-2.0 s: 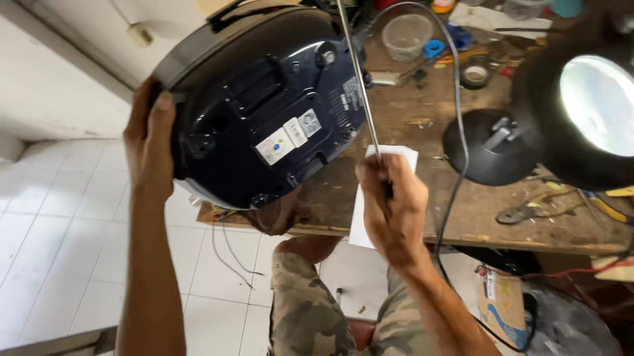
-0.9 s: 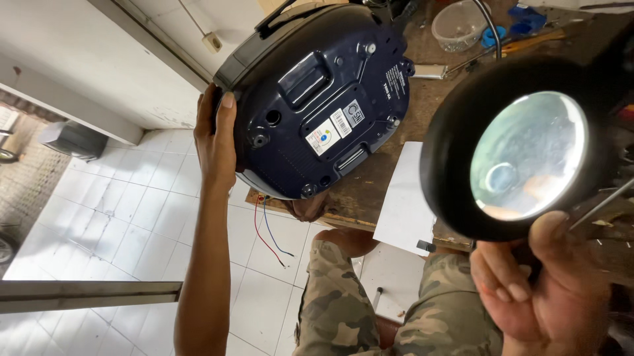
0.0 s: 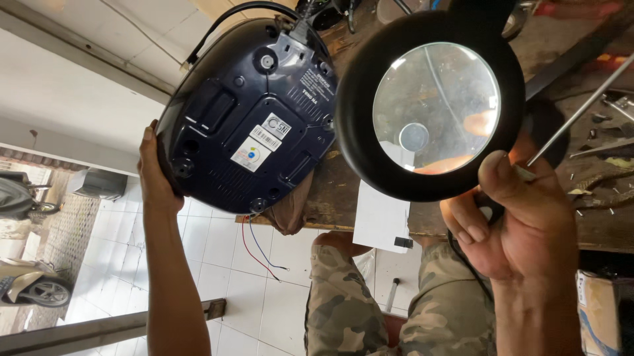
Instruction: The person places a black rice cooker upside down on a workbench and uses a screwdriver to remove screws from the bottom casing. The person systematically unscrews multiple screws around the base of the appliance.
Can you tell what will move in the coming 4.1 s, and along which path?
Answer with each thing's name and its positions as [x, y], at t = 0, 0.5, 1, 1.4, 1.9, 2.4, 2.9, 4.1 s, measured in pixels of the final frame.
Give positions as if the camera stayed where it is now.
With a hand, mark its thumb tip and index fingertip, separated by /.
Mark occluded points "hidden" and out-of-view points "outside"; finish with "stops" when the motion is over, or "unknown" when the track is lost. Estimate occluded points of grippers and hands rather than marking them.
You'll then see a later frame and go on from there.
black rice cooker: [248, 117] [247, 112] [242, 120] [233, 130] stops
long screwdriver: [565, 129] [599, 106] outside [610, 217] [601, 323] [556, 295] [540, 275] [403, 266]
black magnifying desk lamp: [432, 107] [448, 94] [559, 101] [518, 92] [528, 94] stops
left hand: [148, 129]/[169, 120] [148, 123]/[182, 116] [141, 132]/[158, 122] [131, 143]/[152, 132] [311, 183]/[310, 166] [422, 119]/[430, 118] [417, 126]/[430, 105] [335, 196]/[342, 192]
right hand: [492, 160]/[469, 106] [523, 130]/[492, 94] outside outside/[558, 135] [537, 297]/[525, 279] [486, 315]/[492, 305] [480, 305]/[488, 295] [418, 319]/[428, 298]

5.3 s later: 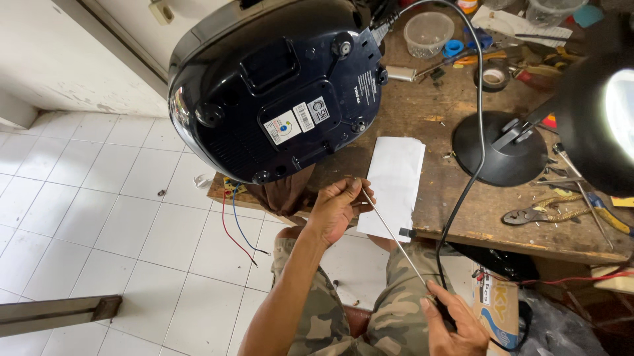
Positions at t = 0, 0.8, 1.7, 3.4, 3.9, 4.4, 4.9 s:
black rice cooker: [277, 87] [277, 87] [281, 95] hidden [287, 99] stops
long screwdriver: [408, 259] [416, 208] [414, 187] [408, 161] [402, 155] stops
small metal screw: [361, 187] [382, 125] [380, 123] hidden hidden hidden hidden
left hand: [360, 183]/[368, 187] [303, 44]/[299, 24] [270, 5]/[265, 8] unknown
right hand: [426, 298]/[430, 283] [427, 249]/[435, 237] [430, 223]/[438, 213] [424, 189]/[441, 175] [431, 183]/[447, 173] [423, 188]/[449, 165] [428, 185]/[448, 171]

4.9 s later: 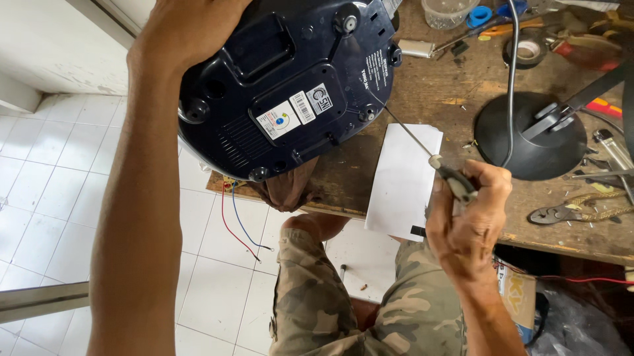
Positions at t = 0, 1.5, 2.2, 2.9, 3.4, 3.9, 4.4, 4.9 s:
long screwdriver: [421, 146] [422, 144] [422, 141] [424, 139] [422, 137] [421, 137] [419, 131] [420, 138]
left hand: outside/[221, 12] outside/[252, 6] outside outside outside outside outside outside
right hand: [448, 182]/[473, 166] [444, 180]/[467, 161] [441, 167]/[462, 176] [446, 179]/[471, 158] [445, 170]/[464, 160] [435, 169]/[432, 143] [436, 162]/[438, 154] [432, 158]/[427, 152]

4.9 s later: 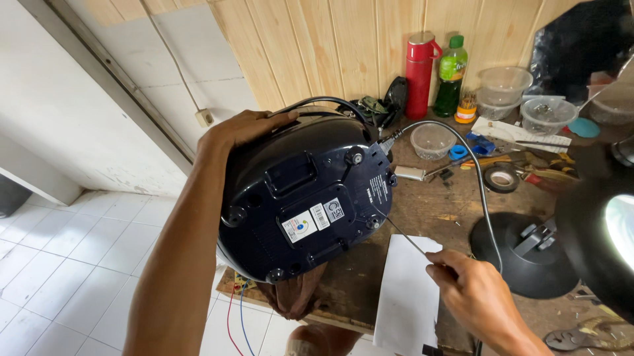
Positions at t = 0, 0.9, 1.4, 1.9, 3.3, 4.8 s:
right hand: [433, 269]/[428, 264] [432, 271]/[437, 261] [436, 265]/[440, 267] [433, 272]/[436, 272] [426, 263]/[431, 258] [438, 273]/[441, 260]

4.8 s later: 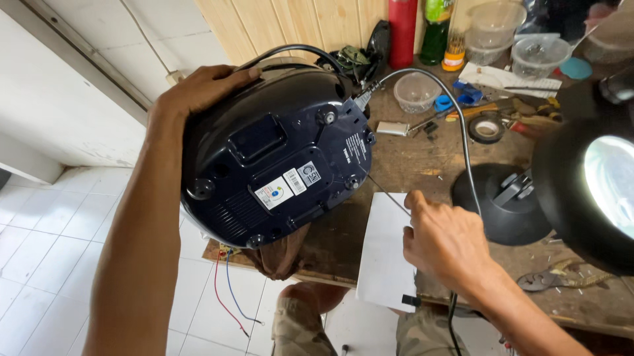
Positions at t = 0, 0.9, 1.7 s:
right hand: [419, 229]/[422, 216] [410, 228]/[409, 229] [409, 228]/[412, 214]

